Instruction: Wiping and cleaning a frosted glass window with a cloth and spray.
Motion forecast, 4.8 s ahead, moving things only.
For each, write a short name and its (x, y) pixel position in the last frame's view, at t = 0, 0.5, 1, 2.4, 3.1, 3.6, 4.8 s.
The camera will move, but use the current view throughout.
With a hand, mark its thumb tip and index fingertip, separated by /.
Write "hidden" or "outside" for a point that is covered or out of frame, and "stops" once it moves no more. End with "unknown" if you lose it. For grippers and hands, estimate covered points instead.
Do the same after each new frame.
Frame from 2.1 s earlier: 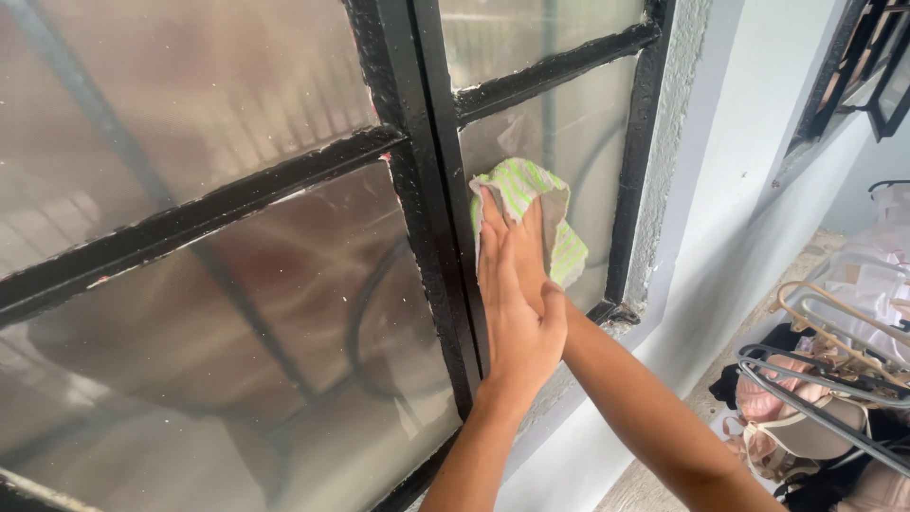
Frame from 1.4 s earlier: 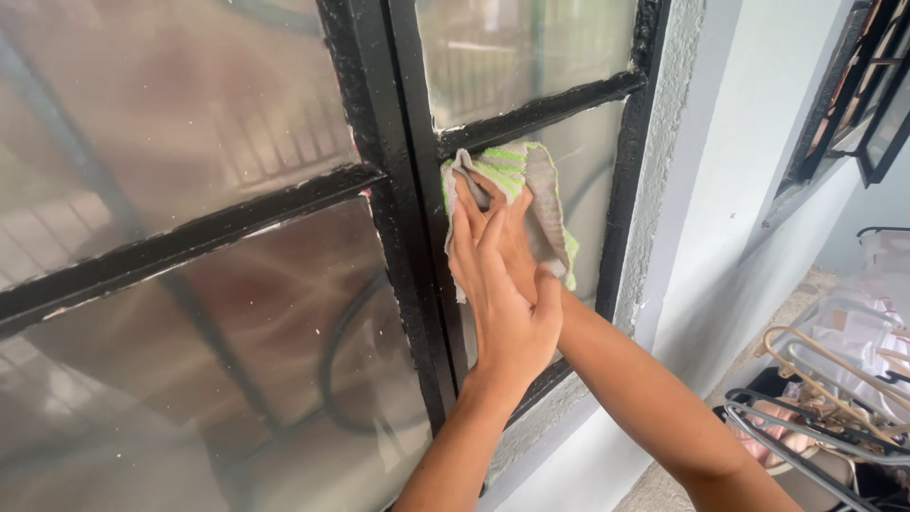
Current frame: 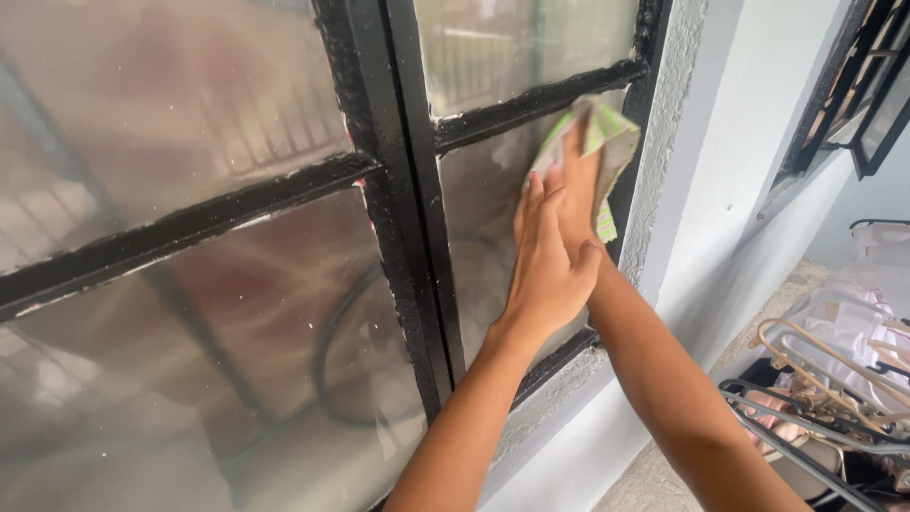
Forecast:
green and white striped cloth: (590, 149) (593, 212) (609, 148) (541, 216) (536, 286) (527, 187) (563, 304)
left hand: (588, 245)/(558, 183) (591, 285)/(564, 236) (596, 271)/(579, 229) (544, 277)/(517, 228) (528, 303)/(524, 284) (508, 238)/(508, 192) (547, 360)/(544, 321)
right hand: (547, 155)/(580, 102) (575, 131)/(606, 94) (567, 140)/(591, 104) (540, 198)/(529, 165) (541, 282)/(561, 248) (529, 182)/(553, 135) (568, 295)/(578, 266)

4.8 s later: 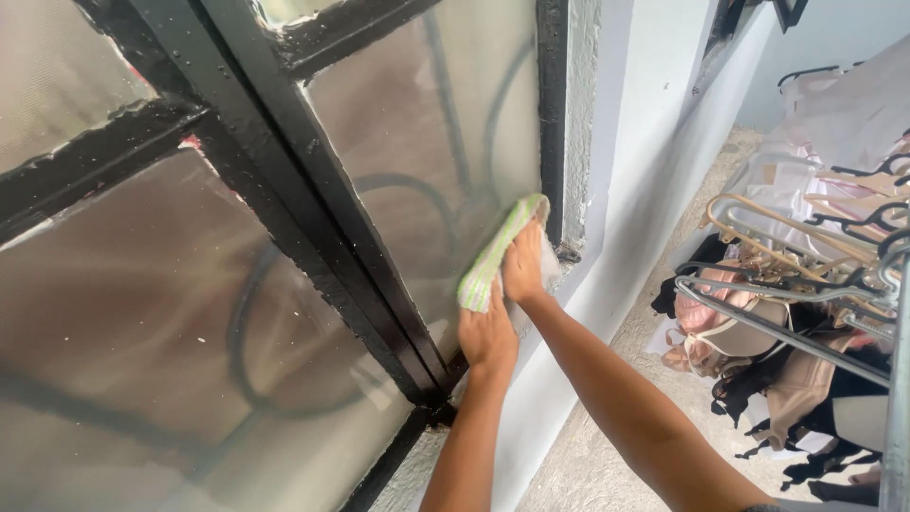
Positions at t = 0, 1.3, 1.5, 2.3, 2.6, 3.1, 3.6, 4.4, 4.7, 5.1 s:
green and white striped cloth: (503, 253) (511, 289) (509, 292) (494, 349) (482, 369) (476, 379) (482, 389) outside outside outside
left hand: (496, 312)/(487, 274) (533, 353)/(509, 306) (529, 357)/(508, 306) (512, 422)/(484, 375) (518, 436)/(485, 389) (517, 429)/(491, 389) (495, 420)/(487, 400) (531, 497)/(515, 482) outside outside
right hand: (508, 243)/(513, 211) (520, 294)/(532, 254) (520, 298)/(530, 253) (494, 377)/(488, 335) (499, 396)/(478, 358) (493, 394)/(473, 372) (512, 393)/(504, 387) outside/(575, 492) outside outside

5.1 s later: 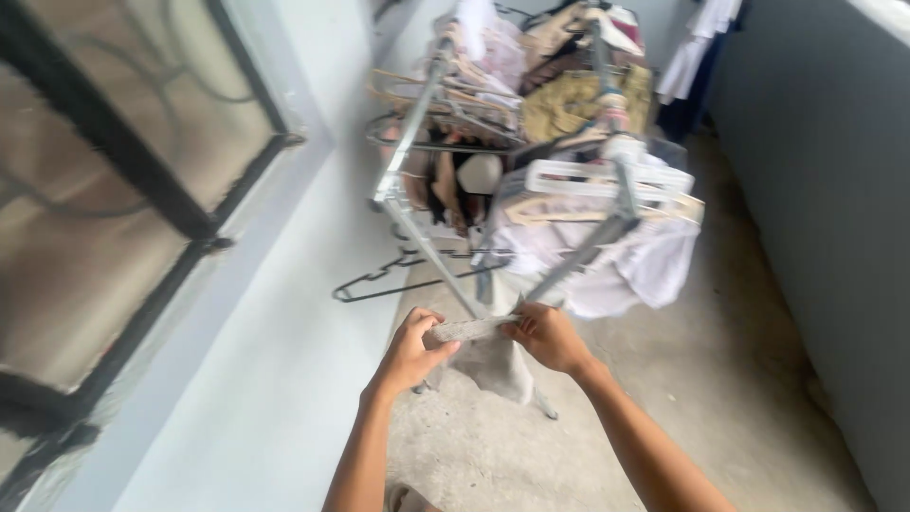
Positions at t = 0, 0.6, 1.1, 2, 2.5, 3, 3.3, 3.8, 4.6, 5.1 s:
green and white striped cloth: (481, 353) (733, 364) (814, 333) outside outside outside outside outside (668, 496) (488, 469)
spray bottle of blue cleaner: hidden outside outside outside outside outside outside outside (768, 456) (530, 412)
left hand: (456, 343)/(443, 322) (702, 336)/(686, 337) (796, 281)/(786, 283) outside outside outside outside (903, 242)/(894, 240) (631, 450)/(623, 449) (442, 433)/(433, 432)
right hand: (504, 330)/(515, 324) (813, 371)/(816, 373) (909, 343)/outside outside outside outside outside outside (658, 425)/(639, 409) (460, 402)/(453, 391)

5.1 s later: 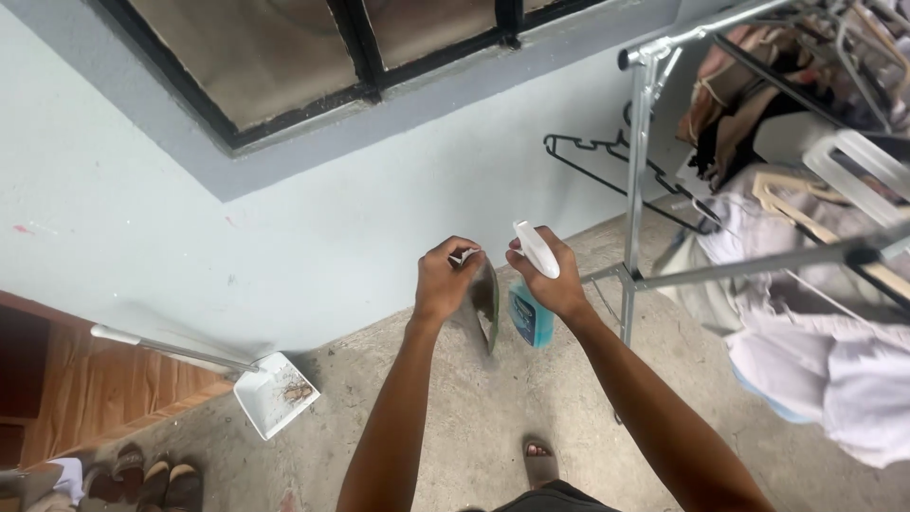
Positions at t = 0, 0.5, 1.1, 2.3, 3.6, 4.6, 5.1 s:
green and white striped cloth: (481, 304) (454, 206) (506, 90) (611, 46) (526, 109) (638, 337) outside
spray bottle of blue cleaner: (532, 293) (491, 178) (545, 87) (647, 45) (557, 87) (660, 388) outside
left hand: (482, 254)/(479, 249) (468, 143)/(467, 140) (546, 43)/(546, 41) outside (571, 63)/(571, 65) (688, 390)/(726, 380) outside
right hand: (511, 252)/(516, 244) (481, 147)/(489, 142) (552, 54)/(565, 51) (661, 0)/(668, 7) (582, 55)/(593, 47) (702, 374)/(731, 375) outside

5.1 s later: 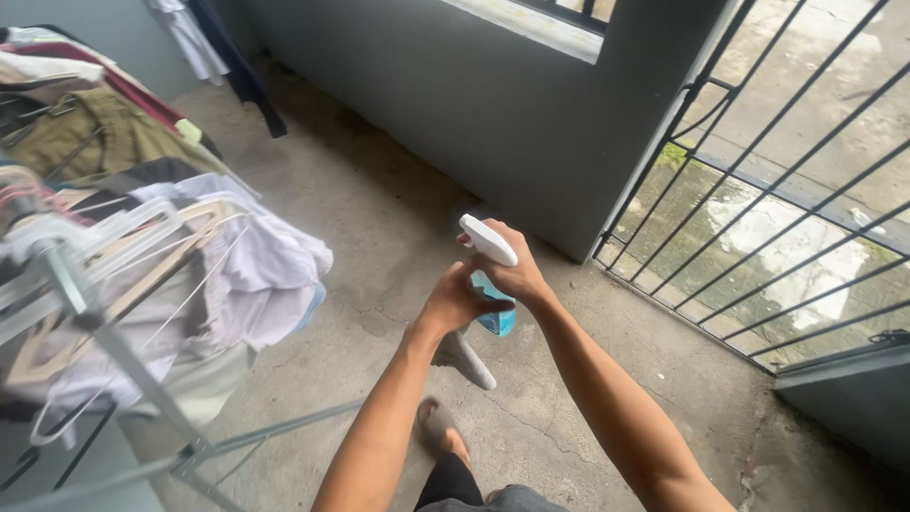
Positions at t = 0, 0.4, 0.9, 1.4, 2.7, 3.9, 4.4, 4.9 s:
green and white striped cloth: (464, 356) (448, 256) (441, 198) (505, 138) (499, 125) (355, 219) (260, 444) outside
spray bottle of blue cleaner: (492, 284) (469, 202) (467, 149) (520, 75) (528, 67) hidden hidden hidden
left hand: (509, 305)/(486, 256) (485, 217)/(471, 190) (477, 169)/(472, 150) (528, 104)/(515, 78) (526, 97)/(518, 81) (332, 202)/(321, 212) (225, 469)/(231, 466) outside
right hand: (469, 260)/(464, 237) (440, 177)/(441, 157) (454, 138)/(471, 127) (510, 66)/(522, 49) (515, 71)/(555, 46) (333, 212)/(328, 210) (179, 435)/(188, 442) outside

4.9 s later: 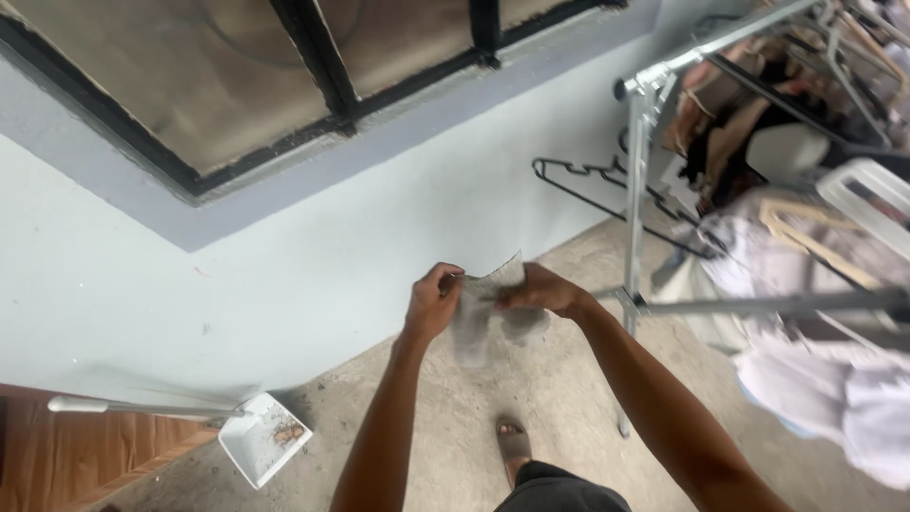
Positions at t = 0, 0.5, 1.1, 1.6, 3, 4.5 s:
green and white striped cloth: (493, 306) (471, 200) (510, 76) (586, 6) (622, 7) (603, 11)
left hand: (460, 280)/(460, 277) (449, 161)/(447, 162) (509, 62)/(511, 53) (574, 27)/(576, 17) outside outside
right hand: (498, 302)/(490, 272) (480, 151)/(468, 170) (525, 61)/(515, 63) (592, 7)/(576, 6) (587, 8)/(584, 16) (575, 44)/(579, 32)

